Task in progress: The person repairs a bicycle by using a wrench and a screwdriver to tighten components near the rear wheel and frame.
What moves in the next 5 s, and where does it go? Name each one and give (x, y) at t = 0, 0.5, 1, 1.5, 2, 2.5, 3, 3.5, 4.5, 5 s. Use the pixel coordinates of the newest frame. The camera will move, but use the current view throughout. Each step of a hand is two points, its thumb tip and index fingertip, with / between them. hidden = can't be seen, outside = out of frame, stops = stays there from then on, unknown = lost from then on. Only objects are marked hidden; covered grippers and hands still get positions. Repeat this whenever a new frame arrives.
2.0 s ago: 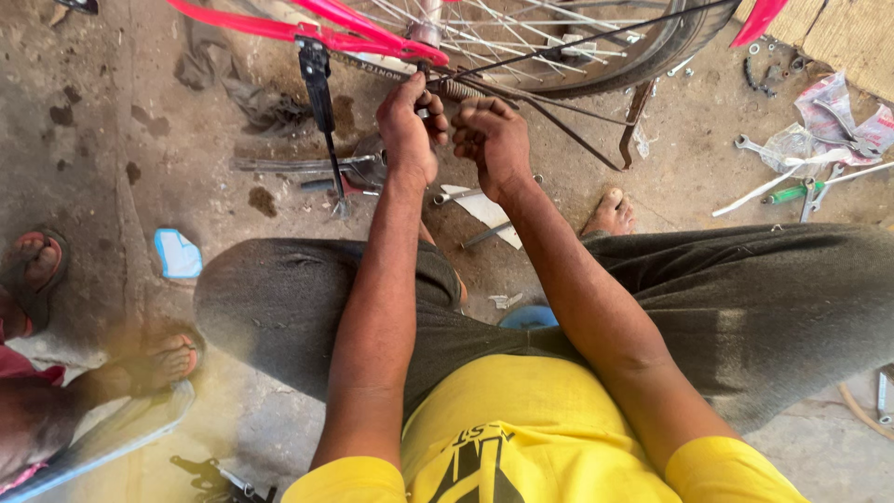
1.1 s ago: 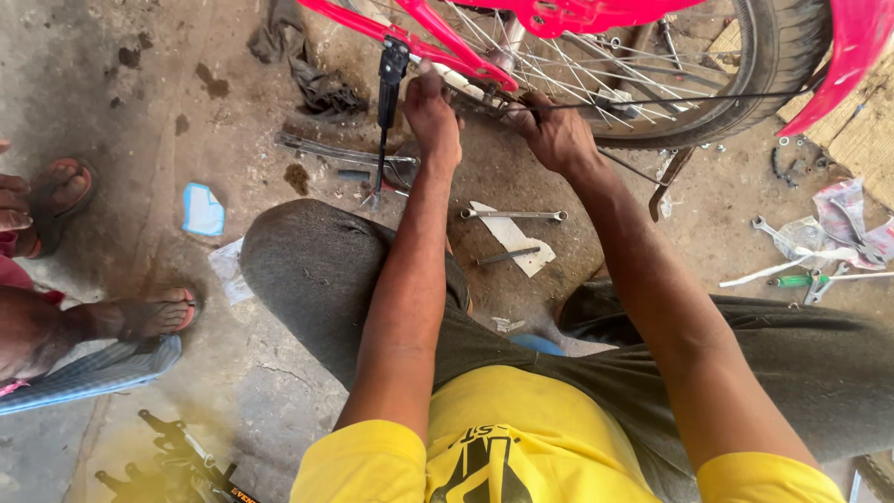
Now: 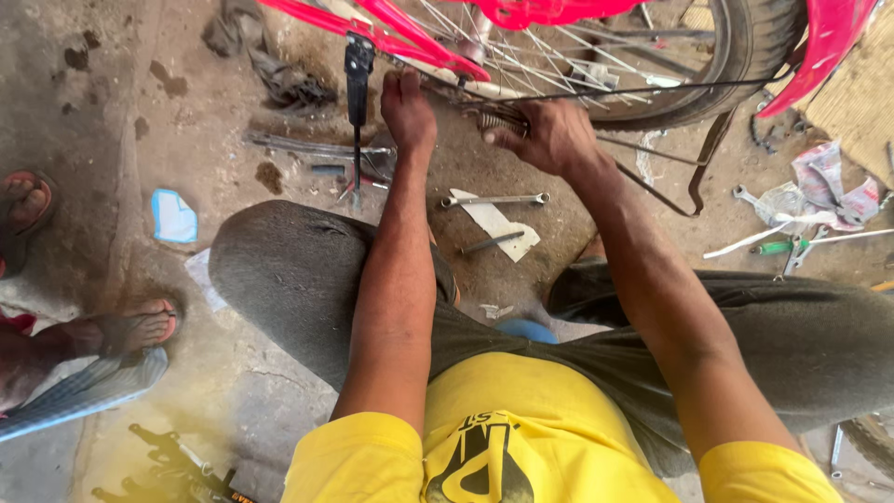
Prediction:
pink bicycle: (479, 39) (487, 33) (491, 39) (487, 37) (473, 29) (503, 29) (500, 18) (495, 17) (514, 18) (515, 23)
metal bicycle stand with spring: (622, 156) (629, 154) (630, 153) (618, 154) (636, 126) stops
left hand: (411, 69)/(416, 86) (415, 73)/(421, 86) (420, 67)/(447, 74) (403, 75)/(429, 98) (453, 109)/(472, 109) (460, 86)/outside (477, 64)/(458, 32) (472, 53)/(453, 31) (449, 56)/(464, 35) (458, 55)/(463, 35)
right hand: (494, 143)/(529, 137) (497, 147)/(521, 129) (507, 128)/(541, 118) (513, 114)/(533, 109) (487, 104)/(466, 121) (572, 52)/(549, 64) (580, 29)/(562, 42) (499, 155)/(491, 142) (482, 77)/(478, 68) (502, 82)/(493, 62)

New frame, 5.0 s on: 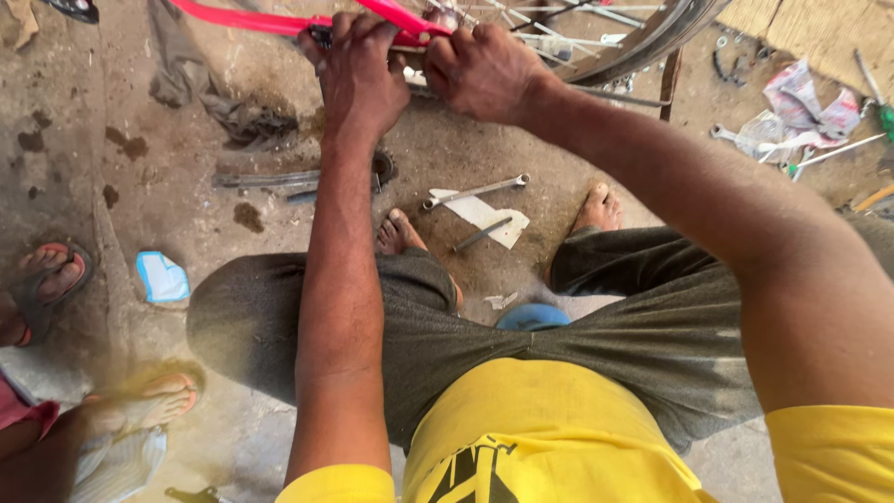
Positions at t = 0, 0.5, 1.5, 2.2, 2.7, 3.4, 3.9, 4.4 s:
pink bicycle: (444, 14) (434, 14) outside outside outside stops
left hand: (396, 62)/(395, 40) (392, 66)/(397, 43) (390, 62)/(397, 40) (385, 70)/(402, 42) (379, 77)/(402, 33) (385, 71)/(402, 32) (361, 47)/(366, 27) (357, 50)/(365, 29)
right hand: (449, 78)/(434, 59) (449, 74)/(448, 71) (442, 86)/(422, 84) (430, 99)/(427, 83) (455, 76)/(417, 81) (462, 73)/(411, 78) (458, 74)/(413, 69) (446, 69)/(411, 71)

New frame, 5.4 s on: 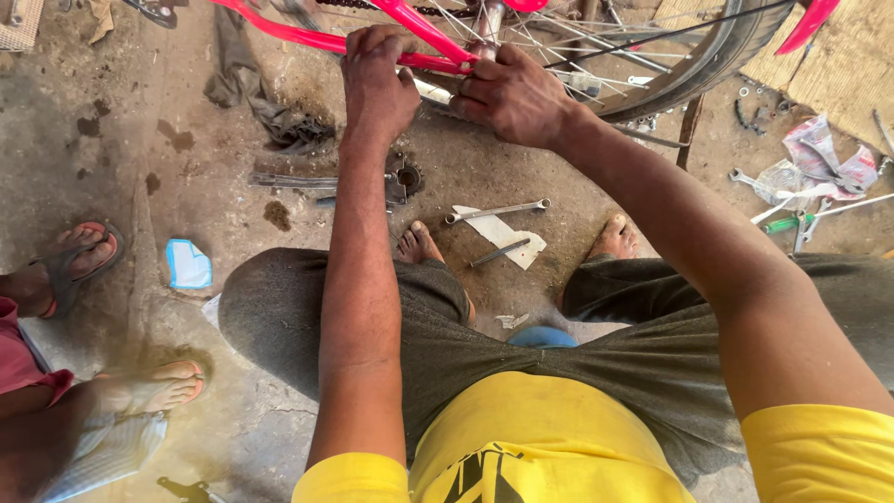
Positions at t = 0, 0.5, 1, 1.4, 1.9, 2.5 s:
pink bicycle: (487, 31) (486, 31) (483, 26) (496, 26) (506, 29) (509, 41)
silver double-ended ring wrench: (499, 211) (499, 211) (481, 200) (473, 167) (516, 64) (504, 96)
left hand: (404, 75)/(413, 51) (254, 42)/(277, 44) outside outside outside (228, 4)/outside
right hand: (470, 107)/(459, 104) (471, 165)/(460, 161) (511, 218)/(499, 206) (486, 188)/(492, 191) (527, 103)/(534, 103) (520, 127)/(529, 136)

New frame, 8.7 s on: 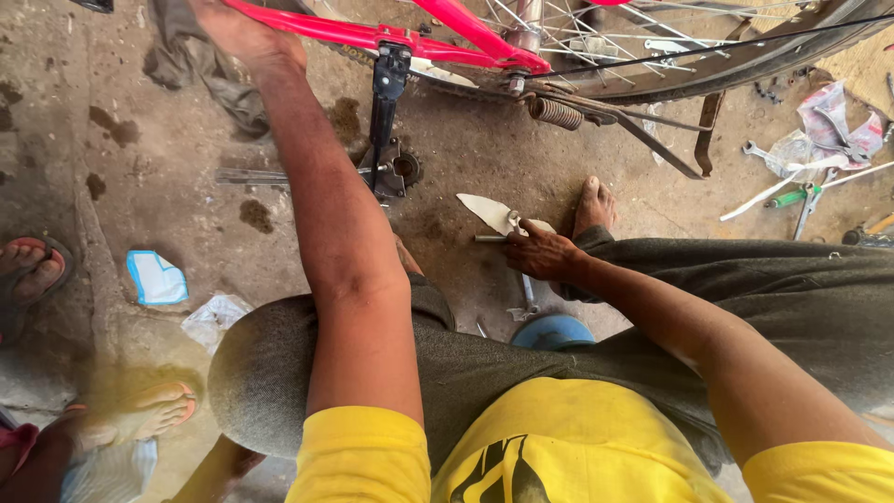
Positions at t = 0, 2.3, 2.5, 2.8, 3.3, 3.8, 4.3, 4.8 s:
pink bicycle: (528, 31) hidden (522, 27) (533, 24) (534, 19) (532, 17) (518, 17) (529, 7)
silver double-ended ring wrench: (524, 265) (614, 122) (621, 96) (601, 112) (630, 64) (611, 108) (580, 122) (613, 128)
right hand: (522, 264)/(514, 262) (574, 114)/(598, 122) (588, 102)/(610, 108) (575, 95)/(592, 103) (581, 63)/(599, 58) (570, 97)/(590, 108) (559, 112)/(579, 124) (565, 116)/(582, 122)

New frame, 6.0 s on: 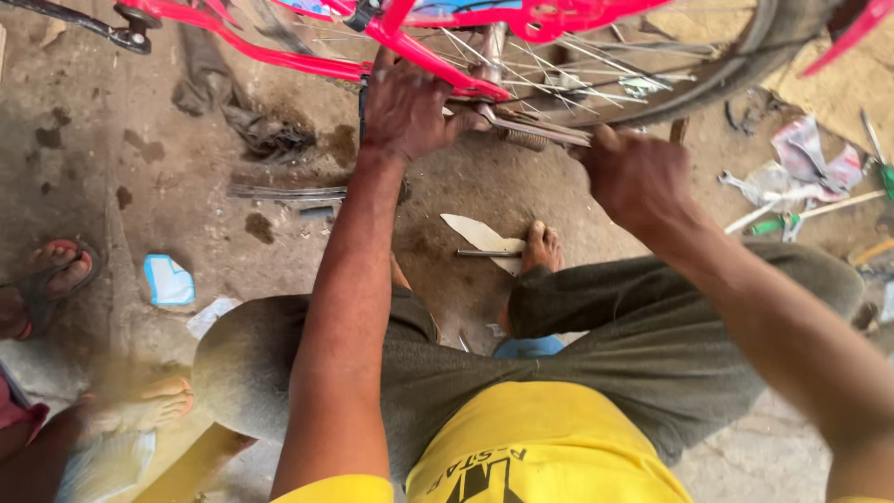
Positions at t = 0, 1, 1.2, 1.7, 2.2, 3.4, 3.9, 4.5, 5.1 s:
pink bicycle: (493, 53) (477, 42) (486, 48) (484, 50) (489, 45) (484, 60) (478, 60) (485, 55) (497, 63)
silver double-ended ring wrench: (573, 138) (543, 140) (563, 151) (576, 133) (558, 151) (570, 159) (556, 144) (562, 154) (562, 154)
left hand: (485, 118)/(470, 70) (482, 126)/(455, 68) (475, 122)/(450, 71) (476, 118)/(456, 71) (477, 128)/(452, 85) (479, 138)/(445, 86) (474, 126)/(460, 74) (483, 128)/(457, 76) (486, 129)/(472, 78)
right hand: (575, 144)/(597, 150) (549, 148)/(568, 165) (568, 155)/(582, 150) (591, 142)/(599, 153) (568, 161)/(582, 173) (579, 143)/(598, 127) (577, 155)/(594, 167) (680, 102)/(719, 99) (683, 102)/(721, 86)

